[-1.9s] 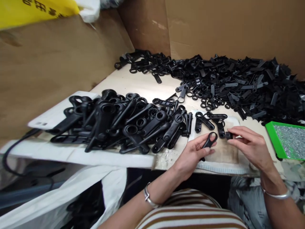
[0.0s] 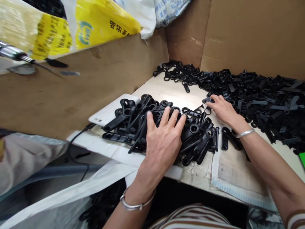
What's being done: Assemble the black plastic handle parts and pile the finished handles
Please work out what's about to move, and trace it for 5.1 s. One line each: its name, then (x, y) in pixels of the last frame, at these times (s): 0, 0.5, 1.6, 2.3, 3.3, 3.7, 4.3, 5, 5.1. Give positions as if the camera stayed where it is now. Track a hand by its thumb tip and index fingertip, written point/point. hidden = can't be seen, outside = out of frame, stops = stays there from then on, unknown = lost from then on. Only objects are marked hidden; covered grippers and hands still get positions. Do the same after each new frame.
black plastic ring-ended handle: (209, 106) (247, 116) (234, 156) (234, 153) (234, 163) (213, 156) (188, 148) stops
black plastic ring-ended handle: hidden hidden (242, 130) (242, 130) (242, 130) (242, 130) (239, 143) (234, 162) (234, 162)
small black round insert: hidden hidden (240, 150) (237, 151) (240, 162) hidden hidden hidden hidden
small black round insert: hidden hidden hidden hidden hidden hidden hidden (259, 135) (260, 156)
left hand: (177, 127)/(186, 117) (227, 150)/(231, 128) (246, 163)/(242, 147) (232, 165)/(237, 147) (235, 169)/(240, 149) (211, 147)/(223, 133) (243, 165)/(256, 158) (245, 170)/(242, 157) (245, 169)/(242, 155)
right hand: (213, 108)/(208, 108) (232, 124)/(236, 121) (242, 154)/(236, 145) (239, 159)/(236, 151) (240, 165)/(229, 163) (252, 146)/(249, 138) (258, 163)/(253, 167) (260, 136)/(255, 133) (262, 152)/(253, 149)

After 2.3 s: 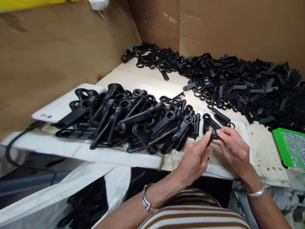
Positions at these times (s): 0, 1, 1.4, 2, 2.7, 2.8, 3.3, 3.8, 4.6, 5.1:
black plastic ring-ended handle: (213, 136) (211, 145) (190, 141) (163, 136) stops
black plastic ring-ended handle: (220, 114) (220, 114) (220, 114) (217, 126) (211, 144) (212, 144) (213, 145) (214, 143) (215, 145) hidden
small black round insert: (215, 134) (215, 143) hidden hidden hidden hidden hidden hidden hidden hidden
small black round insert: hidden hidden hidden hidden (239, 118) (239, 137) (237, 144) (217, 137) (217, 143) hidden
left hand: (210, 147)/(216, 130) (210, 150)/(215, 131) (183, 131)/(194, 115) (218, 145)/(229, 136) (221, 150)/(220, 138) (221, 149)/(220, 137) (219, 150)/(220, 134) (222, 151)/(226, 133) (214, 150)/(221, 138) (163, 109)/(168, 96)
right hand: (217, 141)/(213, 133) (214, 145)/(205, 145) (229, 127)/(227, 120) (233, 141)/(230, 146) (239, 119)/(235, 116) (240, 132)/(233, 131) (238, 147)/(233, 144) (220, 143)/(215, 134) (217, 143)/(207, 144) (219, 107)/(217, 102)

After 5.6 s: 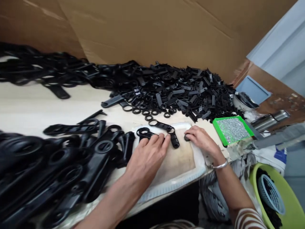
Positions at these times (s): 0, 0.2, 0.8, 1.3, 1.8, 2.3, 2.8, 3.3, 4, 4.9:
black plastic ring-ended handle: (147, 134) (143, 133) (159, 145) (151, 154) (150, 155) (155, 155) (162, 169) outside outside outside
black plastic ring-ended handle: (174, 139) (174, 139) (174, 139) (174, 139) (174, 139) (174, 139) (174, 139) (172, 140) (146, 157) (142, 170)
small black round insert: (187, 137) (185, 137) (175, 141) (164, 149) (159, 149) (156, 148) (159, 168) hidden hidden hidden
left hand: (155, 147)/(168, 138) (155, 142)/(164, 136) (147, 165)/(156, 159) (159, 167)/(159, 144) (156, 163)/(157, 140) (155, 166)/(157, 142) (153, 178)/(160, 156) outside (148, 150)/(157, 145) (152, 161)/(154, 149)
right hand: (186, 136)/(182, 136) (183, 142)/(179, 136) (176, 141)/(172, 137) (163, 152)/(163, 144) (160, 154)/(157, 144) (157, 153)/(153, 147) (159, 168)/(153, 161) (172, 146)/(173, 136) (158, 155)/(155, 164) (163, 147)/(161, 151)

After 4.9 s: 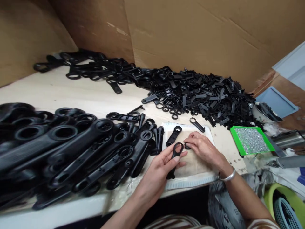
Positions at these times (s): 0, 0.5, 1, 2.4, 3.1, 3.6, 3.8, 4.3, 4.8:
black plastic ring-ended handle: (174, 160) (168, 160) (169, 157) hidden (33, 143) stops
black plastic ring-ended handle: (173, 136) (173, 136) (173, 136) (173, 136) (184, 132) (186, 144) (185, 144) (185, 145) hidden
small black round insert: (187, 146) (181, 149) (178, 150) hidden hidden hidden hidden hidden hidden
small black round insert: hidden hidden hidden (184, 120) (197, 139) (196, 140) (190, 139) (196, 140) (201, 137)
left hand: (182, 155)/(181, 145) (182, 159)/(181, 143) (179, 161)/(183, 144) (42, 118)/(57, 111) (178, 142)/(182, 132) (191, 154)/(191, 134) (191, 156)/(191, 135) (189, 155)/(190, 135) (104, 152)/(127, 119)
right hand: (187, 145)/(183, 148) (182, 151)/(179, 145) (179, 156)/(174, 150) (185, 119)/(181, 116) (196, 142)/(197, 135) (195, 143)/(195, 135) (191, 143)/(190, 135) (195, 143)/(196, 135) (201, 140)/(200, 134)

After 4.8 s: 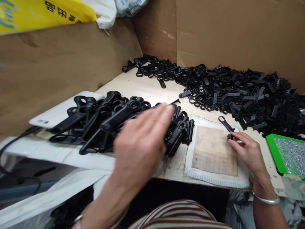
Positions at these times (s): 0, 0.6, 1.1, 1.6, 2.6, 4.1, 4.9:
black plastic ring-ended handle: (226, 124) (226, 124) (224, 135) (228, 144) (220, 141) (90, 100) hidden
black plastic ring-ended handle: (185, 94) (185, 94) (185, 94) (185, 94) (185, 94) hidden (203, 147)
small black round insert: (230, 137) (247, 128) (255, 147) (240, 145) (225, 136) hidden hidden
left hand: (158, 130)/(174, 107) (201, 131)/(216, 125) (223, 149)/(224, 155) (221, 151)/(227, 140) (222, 150)/(228, 135) (90, 95)/(90, 89) (210, 142)/(210, 139)
right hand: (230, 140)/(229, 134) (247, 130)/(247, 125) (253, 149)/(253, 142) (240, 150)/(240, 142) (224, 140)/(222, 132) unknown

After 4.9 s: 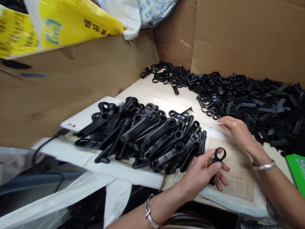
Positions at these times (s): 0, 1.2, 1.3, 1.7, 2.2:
left hand: (227, 162)/(224, 155) (229, 164)/(227, 148) (232, 167)/(231, 149) (230, 171)/(234, 152) (228, 171)/(234, 154)
right hand: (220, 125)/(215, 124) (229, 157)/(225, 149) (227, 159)/(224, 151) (224, 160)/(223, 153) (224, 161)/(224, 156)

